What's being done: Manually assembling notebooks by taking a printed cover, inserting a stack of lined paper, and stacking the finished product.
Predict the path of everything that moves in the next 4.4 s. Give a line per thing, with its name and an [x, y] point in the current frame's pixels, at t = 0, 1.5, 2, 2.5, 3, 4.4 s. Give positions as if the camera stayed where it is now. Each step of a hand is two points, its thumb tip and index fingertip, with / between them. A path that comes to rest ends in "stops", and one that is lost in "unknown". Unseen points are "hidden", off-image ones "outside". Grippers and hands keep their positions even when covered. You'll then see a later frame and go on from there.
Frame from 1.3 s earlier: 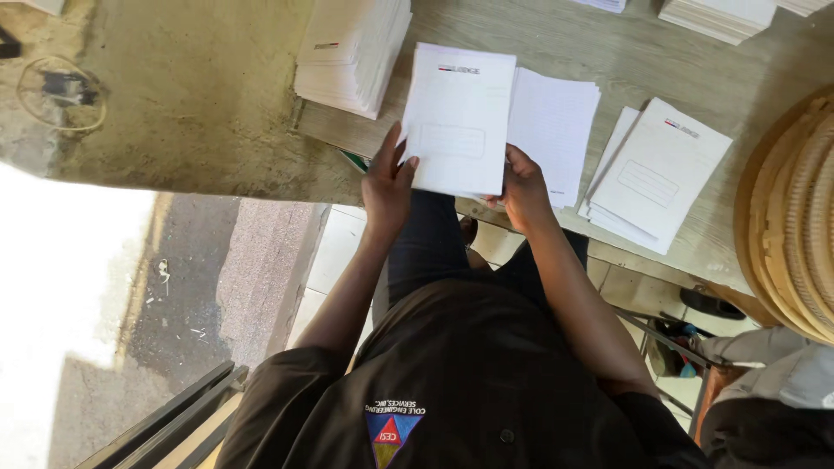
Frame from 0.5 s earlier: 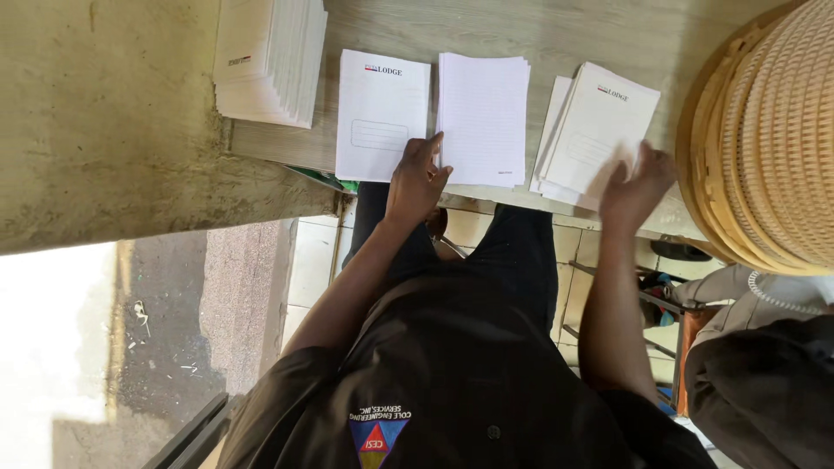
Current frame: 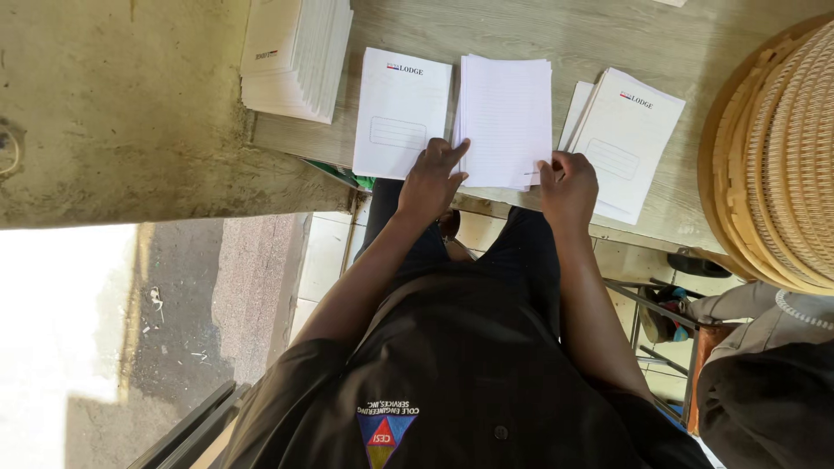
white LODGE notebook cover: [403, 115] [403, 115] [392, 82] [415, 122] [656, 122] [622, 148]
folded lined paper insert: [504, 121] [513, 125] [443, 104] [397, 113] hidden hidden
folded lined paper insert: hidden hidden hidden [508, 121] [508, 121] [530, 117]
left hand: [463, 175]/[466, 144] [381, 182]/[388, 118] [370, 153]/[369, 120] [386, 158]/[386, 139] [457, 182]/[463, 154] [402, 188]/[412, 125]
right hand: [542, 164]/[550, 159] [569, 156]/[565, 156] [503, 149]/[498, 142] [486, 152]/[465, 133] [660, 154]/[685, 135] [570, 157]/[566, 145]

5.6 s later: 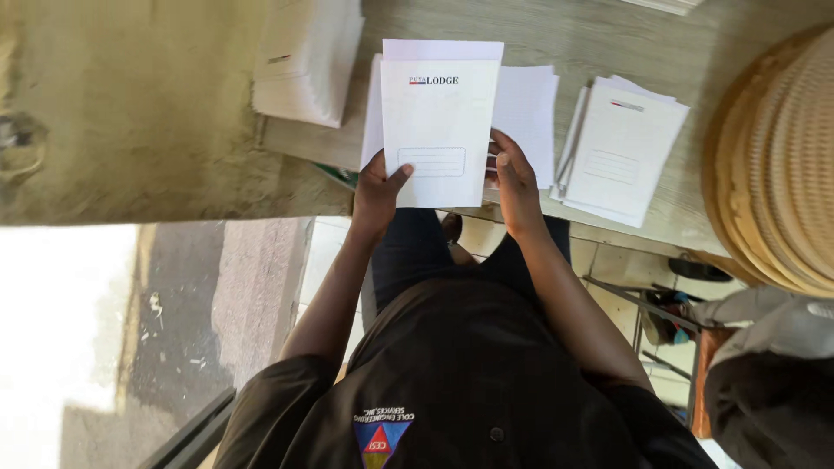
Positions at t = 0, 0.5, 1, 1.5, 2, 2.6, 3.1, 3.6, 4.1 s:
white LODGE notebook cover: [438, 133] [609, 145] [624, 155] [624, 155] [624, 155] [624, 155] [624, 155] [624, 155] hidden
white LODGE notebook cover: hidden [409, 120] [409, 120] [409, 120] [409, 120] [409, 120] [407, 110] [416, 138] [645, 122]
folded lined paper insert: [440, 117] [627, 129] hidden hidden hidden hidden hidden hidden hidden
folded lined paper insert: [524, 124] [524, 124] [524, 124] [506, 125] [509, 118] [507, 150] [479, 122] hidden hidden
left hand: [408, 163]/[402, 141] [504, 199]/[499, 153] [434, 171]/[435, 144] [468, 182]/[464, 152] [486, 168]/[482, 139] [398, 192]/[403, 127] [377, 159]/[382, 130] [391, 175]/[392, 159] [448, 194]/[452, 170]
right hand: [497, 156]/[486, 135] [620, 157]/[654, 135] [579, 164]/[598, 147] [534, 166]/[545, 164] [538, 158]/[564, 141] [553, 173]/[552, 163] [517, 156]/[518, 144] [479, 154]/[463, 139] [658, 147]/[672, 120]

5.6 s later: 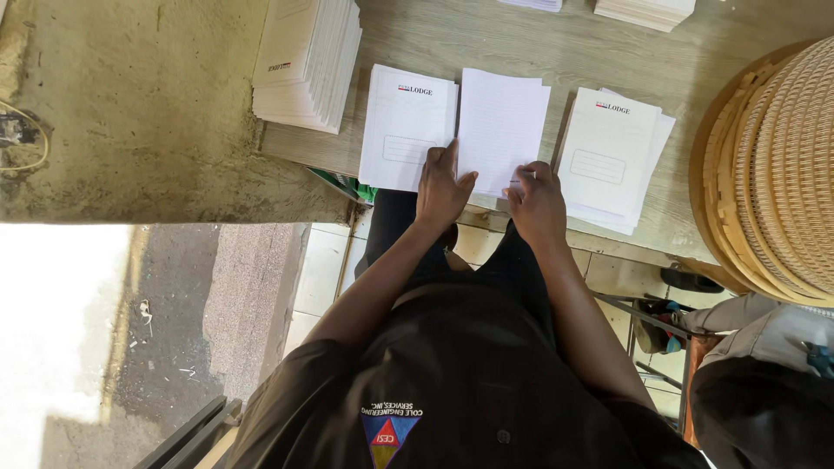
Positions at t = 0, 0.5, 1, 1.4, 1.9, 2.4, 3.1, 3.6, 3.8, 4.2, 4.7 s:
white LODGE notebook cover: [409, 130] [409, 130] [409, 130] [416, 127] [414, 126] [495, 156] [611, 147] stops
folded lined paper insert: [500, 133] [509, 123] [527, 124] [544, 119] hidden hidden hidden hidden hidden hidden hidden
folded lined paper insert: hidden hidden hidden hidden [499, 132] [499, 132] [499, 132] [498, 131] [509, 125] [515, 124] [517, 125]
left hand: [474, 176]/[457, 143] [480, 173]/[473, 134] [424, 194]/[425, 138] [387, 172]/[389, 140] [378, 180]/[369, 158] [461, 194]/[457, 169] [394, 192]/[398, 135] [389, 190]/[395, 135] [387, 182]/[392, 140] [408, 159]/[416, 98] [424, 129]/[422, 75]
right hand: [507, 190]/[519, 171] [510, 184]/[522, 165] [553, 183]/[548, 177] [562, 180]/[558, 175] [450, 180]/[443, 171] [539, 178]/[549, 154] [535, 171]/[544, 157] [452, 167]/[485, 156] [473, 163]/[486, 166] [497, 180]/[494, 170] [500, 181]/[494, 170]

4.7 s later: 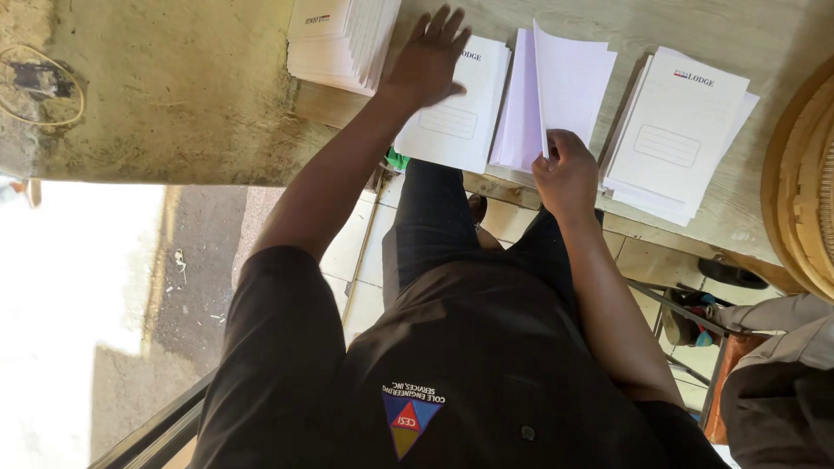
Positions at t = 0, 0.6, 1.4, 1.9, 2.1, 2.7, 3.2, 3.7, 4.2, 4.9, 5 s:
white LODGE notebook cover: [455, 102] [452, 97] [452, 93] [523, 129] [692, 112] [677, 133] [677, 133] [677, 133] [677, 133] hidden hidden
white LODGE notebook cover: hidden hidden hidden [452, 96] [452, 96] [452, 96] [452, 96] [462, 88] [476, 102] [678, 140] [678, 140]
folded lined paper insert: hidden hidden [570, 96] [570, 96] [570, 96] [560, 104] [562, 94] [498, 102] hidden hidden hidden
left hand: [464, 97]/[468, 35] [432, 161]/[433, 120] [417, 138]/[397, 114] [487, 167]/[485, 142] [508, 186]/[514, 151] [430, 176]/[453, 110] [430, 153]/[442, 110] [436, 153]/[414, 119] [449, 150]/[436, 120] [436, 156]/[439, 124] [434, 159]/[435, 108]
right hand: [545, 160]/[540, 146] [542, 159]/[544, 145] [434, 164]/[439, 172] [558, 152]/[574, 125] [699, 147]/[731, 132] [506, 161]/[537, 125] [525, 165]/[531, 142] [457, 161]/[453, 162] [536, 151]/[544, 122] [661, 153]/[707, 130] [602, 144]/[636, 122]

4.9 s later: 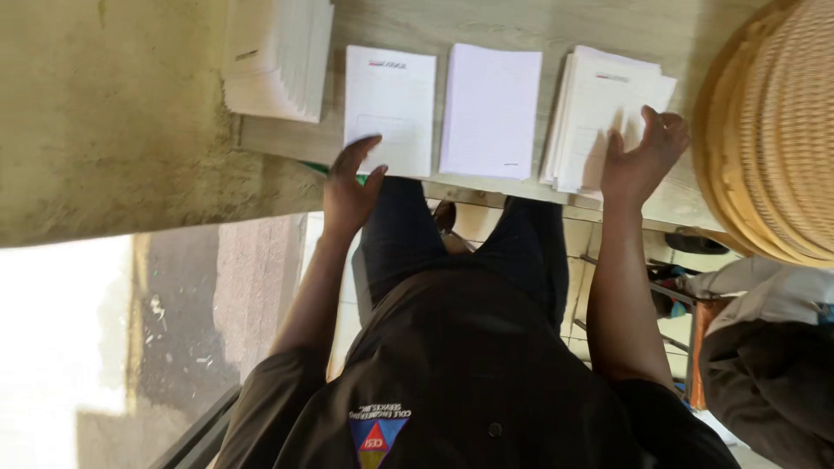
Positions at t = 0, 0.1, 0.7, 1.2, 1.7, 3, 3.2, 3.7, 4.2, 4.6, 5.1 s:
white LODGE notebook cover: [390, 111] [390, 111] [390, 111] [365, 92] [379, 113] [612, 129] [612, 129] [612, 129] [612, 129] hidden hidden
white LODGE notebook cover: hidden hidden hidden hidden hidden [392, 110] [392, 110] [378, 87] [392, 112] [587, 114] [616, 134]
folded lined paper insert: [493, 112] [493, 112] [494, 107] [448, 104] hidden hidden hidden hidden hidden hidden hidden
folded lined paper insert: hidden hidden hidden [499, 111] [499, 111] [493, 109] [496, 107] [480, 108] hidden hidden hidden
left hand: [387, 168]/[384, 136] [386, 171]/[379, 122] [383, 171]/[375, 119] [366, 166]/[357, 135] [371, 154]/[358, 131] [383, 180]/[387, 111] [384, 179]/[385, 114] [362, 164]/[361, 125] [374, 156]/[370, 135] [526, 151]/[519, 119] [595, 133]/[553, 102]
right hand: [602, 138]/[638, 113] [544, 137]/[571, 112] [451, 159]/[477, 137] [443, 163]/[435, 160] [428, 191]/[437, 180] [450, 163]/[474, 129] [461, 161]/[475, 137] [460, 162]/[457, 159] [394, 193]/[403, 188] [679, 142]/[670, 132] [615, 159]/[658, 136]

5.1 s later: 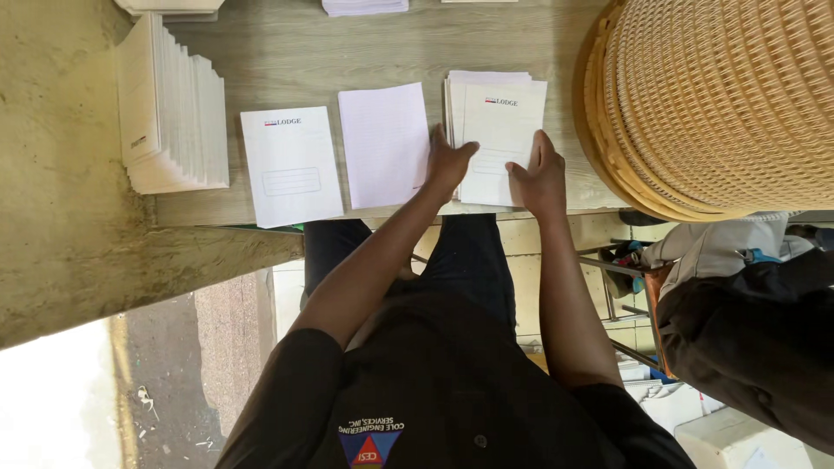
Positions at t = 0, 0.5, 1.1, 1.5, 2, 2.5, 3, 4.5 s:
stack of assembled notebooks: [495, 138] [505, 134] [534, 137] [537, 130] [539, 133] [539, 140] [537, 118] [537, 136]
left hand: [480, 147]/[441, 127] [511, 143]/[481, 124] [519, 170]/[486, 78] [506, 157]/[486, 80] [503, 162]/[488, 81] [503, 170]/[489, 81] [501, 150]/[483, 84] [516, 160]/[496, 83]
right hand: [505, 166]/[538, 137] [521, 159]/[554, 130] [553, 154]/[584, 112] [535, 149]/[553, 112] [511, 175]/[518, 98] [555, 159]/[616, 58] [522, 142]/[549, 103] [523, 167]/[549, 128]

